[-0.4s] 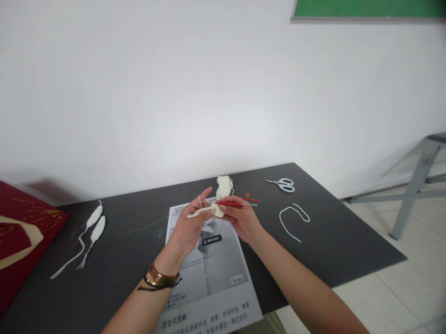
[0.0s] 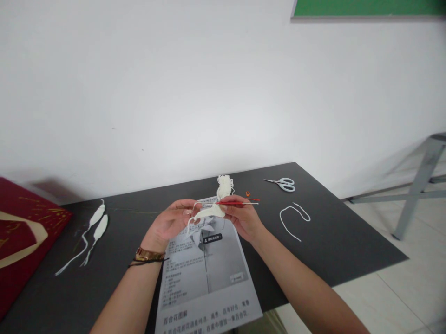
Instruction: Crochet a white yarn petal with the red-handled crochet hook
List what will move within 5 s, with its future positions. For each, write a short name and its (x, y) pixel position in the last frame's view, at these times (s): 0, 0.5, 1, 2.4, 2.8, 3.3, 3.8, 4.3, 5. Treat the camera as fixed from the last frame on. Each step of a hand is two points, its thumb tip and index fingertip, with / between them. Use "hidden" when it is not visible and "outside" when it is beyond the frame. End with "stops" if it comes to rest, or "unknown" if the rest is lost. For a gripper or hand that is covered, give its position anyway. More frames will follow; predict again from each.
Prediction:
red-handled crochet hook: (229, 204) (229, 206) (230, 207) (232, 199) (231, 199) (232, 199) (232, 217) (235, 200) (241, 200)
left hand: (194, 205)/(200, 206) (191, 200)/(196, 197) (200, 220)/(206, 190) (216, 210)/(208, 185) (214, 207)/(208, 186) (214, 208)/(201, 183) (211, 206)/(205, 188) (215, 213)/(212, 190) (216, 214)/(210, 192)
right hand: (222, 207)/(224, 201) (220, 212)/(222, 205) (221, 211)/(223, 205) (232, 195)/(228, 196) (230, 195)/(227, 196) (229, 195)/(226, 196) (222, 211)/(221, 207) (237, 194)/(234, 199) (238, 195)/(236, 203)

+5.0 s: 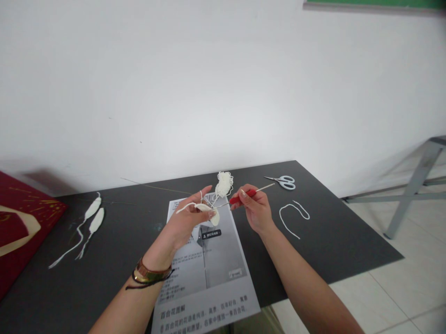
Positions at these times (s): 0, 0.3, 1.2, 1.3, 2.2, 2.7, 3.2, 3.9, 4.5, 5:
red-handled crochet hook: (242, 197) (243, 197) (225, 217) (227, 216) (229, 221) (246, 203) (235, 194) (234, 195) (243, 196) (243, 210)
white crocheted petal with thin wire: (209, 212) (208, 210) (208, 200) (206, 200) (207, 202) (208, 209) (210, 204) stops
left hand: (216, 210)/(210, 187) (216, 209)/(209, 186) (208, 198)/(193, 179) (208, 199)/(195, 178) (210, 200)/(201, 179) (213, 210)/(213, 191) (214, 204)/(206, 181) (212, 204)/(206, 181) (214, 204)/(204, 178) (212, 202)/(198, 178)
right hand: (240, 191)/(237, 199) (238, 193)/(235, 201) (221, 221)/(211, 216) (223, 217)/(213, 212) (222, 218)/(213, 211) (239, 199)/(233, 205) (237, 188)/(232, 193) (235, 189)/(230, 194) (240, 190)/(234, 197) (234, 208)/(227, 207)

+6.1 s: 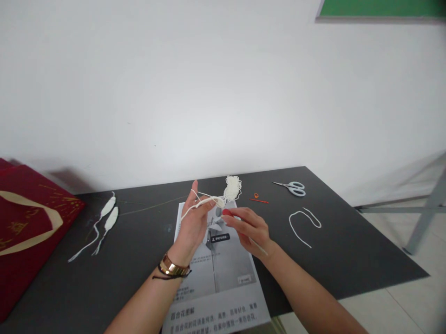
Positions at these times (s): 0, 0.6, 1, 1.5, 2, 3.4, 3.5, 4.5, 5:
red-handled crochet hook: (236, 222) (245, 206) (245, 213) (237, 221) (233, 220) (249, 208) (252, 205) (244, 198) (239, 215)
white crocheted petal with thin wire: (216, 201) (216, 202) (217, 202) (215, 204) (215, 202) (216, 209) (217, 211) (221, 205) (218, 207)
left hand: (214, 201)/(196, 180) (216, 200)/(193, 174) (217, 201)/(194, 176) (215, 203)/(205, 182) (218, 202)/(193, 177) (221, 209)/(209, 180) (222, 212)/(213, 183) (223, 206)/(213, 185) (220, 205)/(209, 185)
right hand: (235, 222)/(225, 219) (238, 205)/(231, 201) (235, 210)/(229, 206) (236, 221)/(223, 217) (233, 222)/(221, 216) (242, 208)/(237, 208) (246, 203)/(241, 207) (244, 195)/(239, 196) (232, 212)/(228, 208)

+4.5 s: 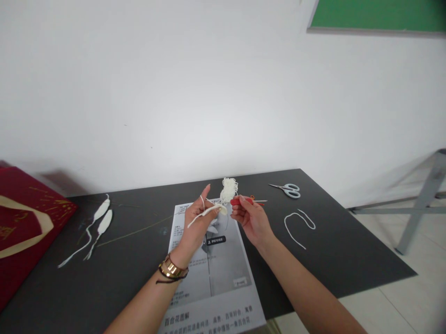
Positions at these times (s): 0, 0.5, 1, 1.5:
red-handled crochet hook: (240, 200) (235, 218) (241, 207) (244, 206)
white crocheted petal with thin wire: (217, 208) (214, 209) (210, 208) (207, 212)
left hand: (219, 209)/(210, 187) (216, 208)/(205, 188) (212, 208)/(210, 186) (209, 213)/(210, 187)
right hand: (240, 197)/(236, 199) (228, 214)/(225, 210) (235, 207)/(229, 205) (240, 205)/(235, 205)

